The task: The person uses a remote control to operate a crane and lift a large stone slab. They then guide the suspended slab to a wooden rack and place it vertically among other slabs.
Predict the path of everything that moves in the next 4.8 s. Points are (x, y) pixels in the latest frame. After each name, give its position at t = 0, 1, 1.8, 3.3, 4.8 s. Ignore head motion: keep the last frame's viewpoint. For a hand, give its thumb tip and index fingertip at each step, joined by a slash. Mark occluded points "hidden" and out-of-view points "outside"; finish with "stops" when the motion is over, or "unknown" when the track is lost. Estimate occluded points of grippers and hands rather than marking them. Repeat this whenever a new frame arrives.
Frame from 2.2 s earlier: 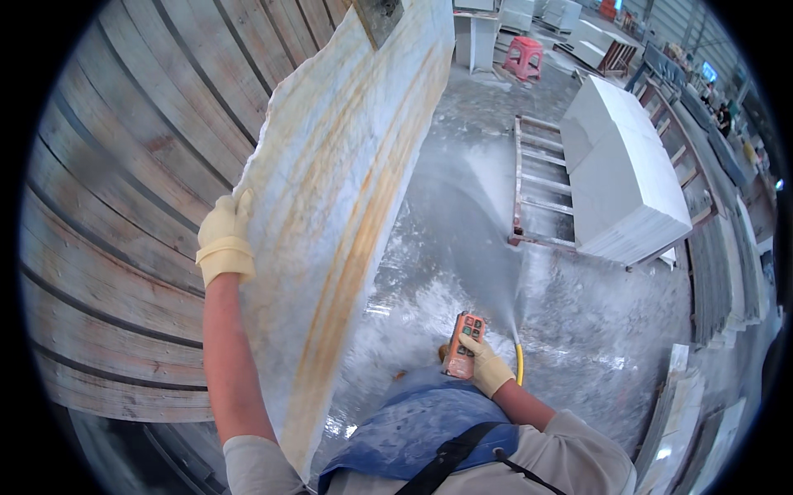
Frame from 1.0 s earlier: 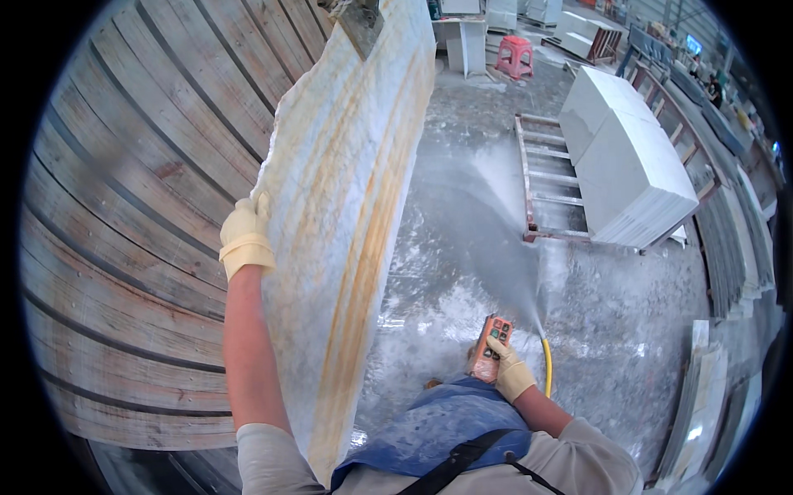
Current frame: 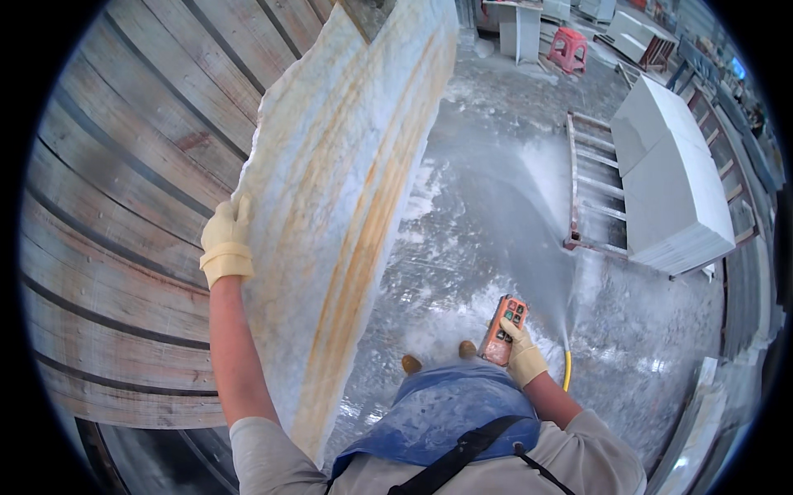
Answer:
white marble slab with golden veins: (335, 198) (261, 245) (237, 253) (242, 207) (206, 198)
orange crane remote control: (503, 330) (431, 318) (405, 274) (374, 252) (361, 259)
left hand: (247, 197)/(233, 214) (216, 192)/(207, 202) (199, 189)/(191, 200) (191, 183)/(185, 191) (175, 185)/(175, 189)
right hand: (505, 320)/(500, 319) (431, 307)/(429, 306) (404, 261)/(402, 264) (372, 240)/(375, 242) (346, 260)/(360, 240)

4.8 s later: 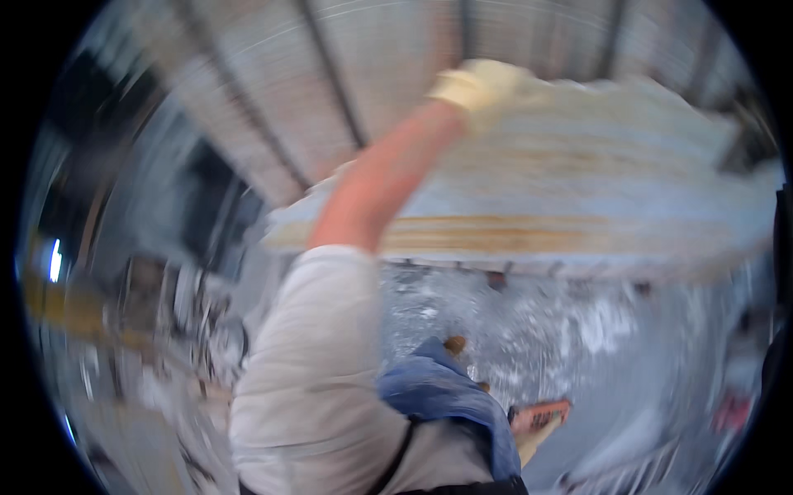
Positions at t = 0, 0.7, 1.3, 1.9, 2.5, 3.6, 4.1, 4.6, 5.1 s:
white marble slab with golden veins: (558, 186) (572, 198) (531, 211) (501, 220) (519, 226) (596, 233) (599, 229) (599, 234) (608, 231)
left hand: (548, 103)/(530, 94) (490, 133)/(481, 117) (482, 143)/(458, 135) (490, 166)/(471, 155) (501, 181)/(485, 171) (515, 182)/(501, 177) (516, 179)/(510, 171) (508, 178)/(502, 179) (508, 175)/(503, 175)
right hand: (535, 403)/(560, 397) (527, 413)/(557, 407) (555, 414)/(545, 403) (556, 416)/(546, 405) (556, 417)/(544, 405) (558, 415)/(549, 404) (555, 416)/(549, 406) (556, 421)/(551, 407) (566, 444)/(558, 425)

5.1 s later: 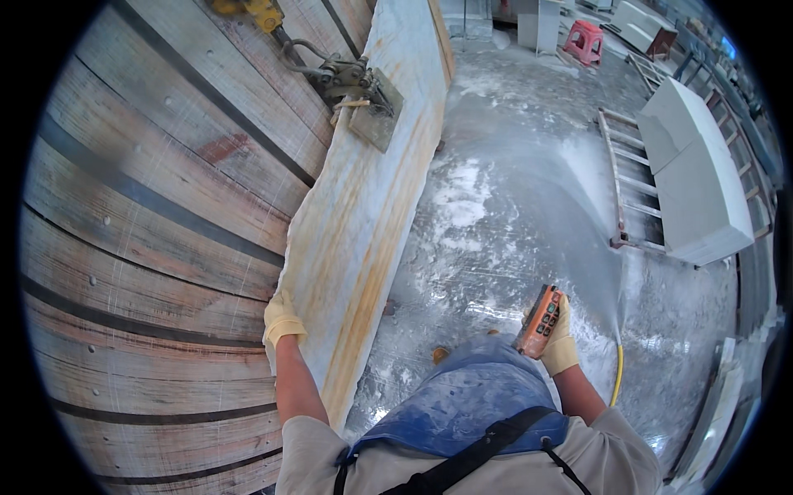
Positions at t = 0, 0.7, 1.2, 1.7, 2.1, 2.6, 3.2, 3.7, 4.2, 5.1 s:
white marble slab with golden veins: (369, 204) (365, 199) (365, 190) (365, 183) (363, 182) (386, 183) (330, 166) stops
orange crane remote control: (540, 322) (532, 331) (529, 328) (532, 328) (530, 328) (543, 319) (533, 275) (556, 227) (565, 149) (552, 78)
left hand: (284, 291)/(286, 293) (283, 287)/(282, 289) (286, 286)/(286, 293) (281, 282)/(281, 288) (278, 284)/(277, 290) (366, 311)/(362, 309) (512, 265)/(514, 277) (527, 205)/(545, 225) (566, 143)/(571, 155) (555, 78)/(552, 84)
right hand: (567, 294)/(544, 303) (561, 304)/(536, 314) (554, 301)/(529, 311) (559, 301)/(533, 312) (556, 300)/(531, 312) (561, 288)/(535, 299) (551, 243)/(530, 248) (566, 198)/(552, 203) (572, 134)/(563, 141) (554, 61)/(546, 72)

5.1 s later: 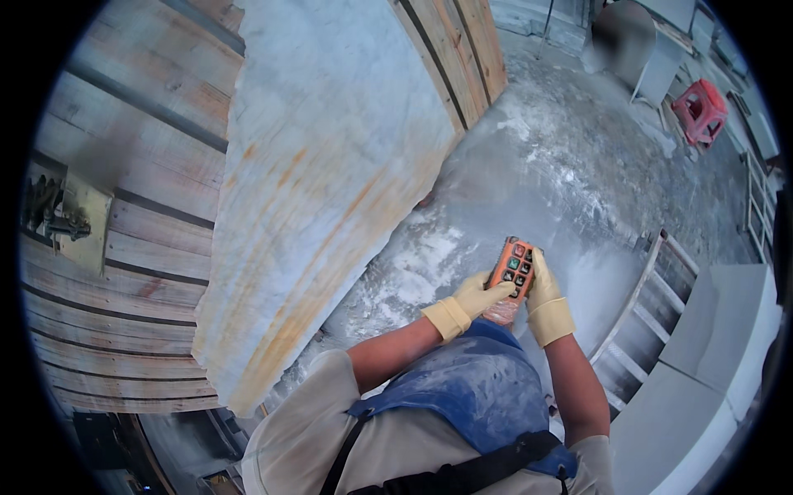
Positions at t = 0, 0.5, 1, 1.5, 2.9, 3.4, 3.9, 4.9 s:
orange crane remote control: (509, 280) (555, 170) (584, 97) (541, 113) (557, 40) (565, 62) (577, 95) (609, 97)
left hand: (512, 284)/(512, 280) (556, 172)/(555, 178) (589, 100)/(581, 105) (551, 111)/(534, 121) (565, 39)/(563, 52) (573, 59)/(573, 71) (583, 87)/(585, 98) (611, 89)/(617, 101)
right hand: (541, 247)/(516, 254) (640, 273)/(629, 269) (644, 247)/(634, 252) (666, 48)/(660, 49) unknown

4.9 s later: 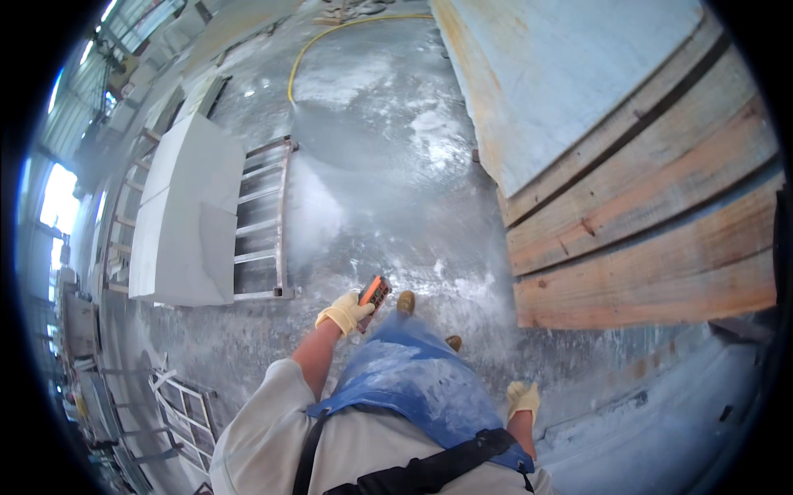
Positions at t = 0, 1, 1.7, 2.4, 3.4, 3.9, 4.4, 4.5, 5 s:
orange crane remote control: (372, 298) (323, 270) (317, 219) (309, 187) (290, 131) (284, 105) (279, 97) (278, 89) (276, 70)
left hand: (372, 307)/(362, 308) (324, 275)/(318, 283) (321, 218)/(314, 231) (312, 186)/(305, 198) (291, 128)/(288, 137) (286, 102)/(284, 111) (280, 94)/(276, 104) (278, 86)/(275, 95) (277, 67)/(276, 73)
right hand: (537, 383)/(517, 381) (483, 259)/(475, 273) (461, 159)/(454, 171) (454, 146)/(446, 156) (402, 97)/(397, 107) (371, 54)/(367, 62) (370, 57)/(365, 65) (365, 55)/(360, 63) (355, 50)/(350, 58)

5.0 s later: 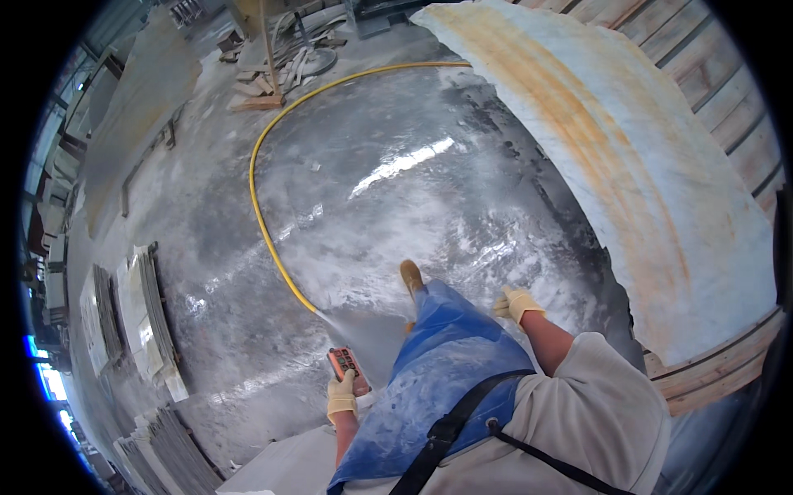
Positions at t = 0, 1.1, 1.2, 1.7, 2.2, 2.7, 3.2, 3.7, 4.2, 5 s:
orange crane remote control: (348, 371) (268, 317) (255, 312) (198, 231) (160, 192) (149, 180) (141, 157) (139, 140) (137, 116) (180, 76)
left hand: (352, 371)/(351, 374) (267, 316)/(269, 333) (256, 310)/(259, 327) (196, 229)/(205, 235) (160, 193)/(166, 194) (148, 180)/(154, 181) (141, 159)/(146, 160) (137, 139)/(142, 140) (136, 116)/(140, 117) (151, 123)/(153, 129)
right hand: (505, 286)/(498, 301) (395, 217)/(393, 234) (388, 213)/(384, 229) (248, 165)/(251, 175) (153, 178)/(157, 188) (144, 168)/(148, 177) (138, 145)/(142, 152) (140, 130)/(143, 137) (136, 111)/(137, 118) (178, 75)/(181, 78)

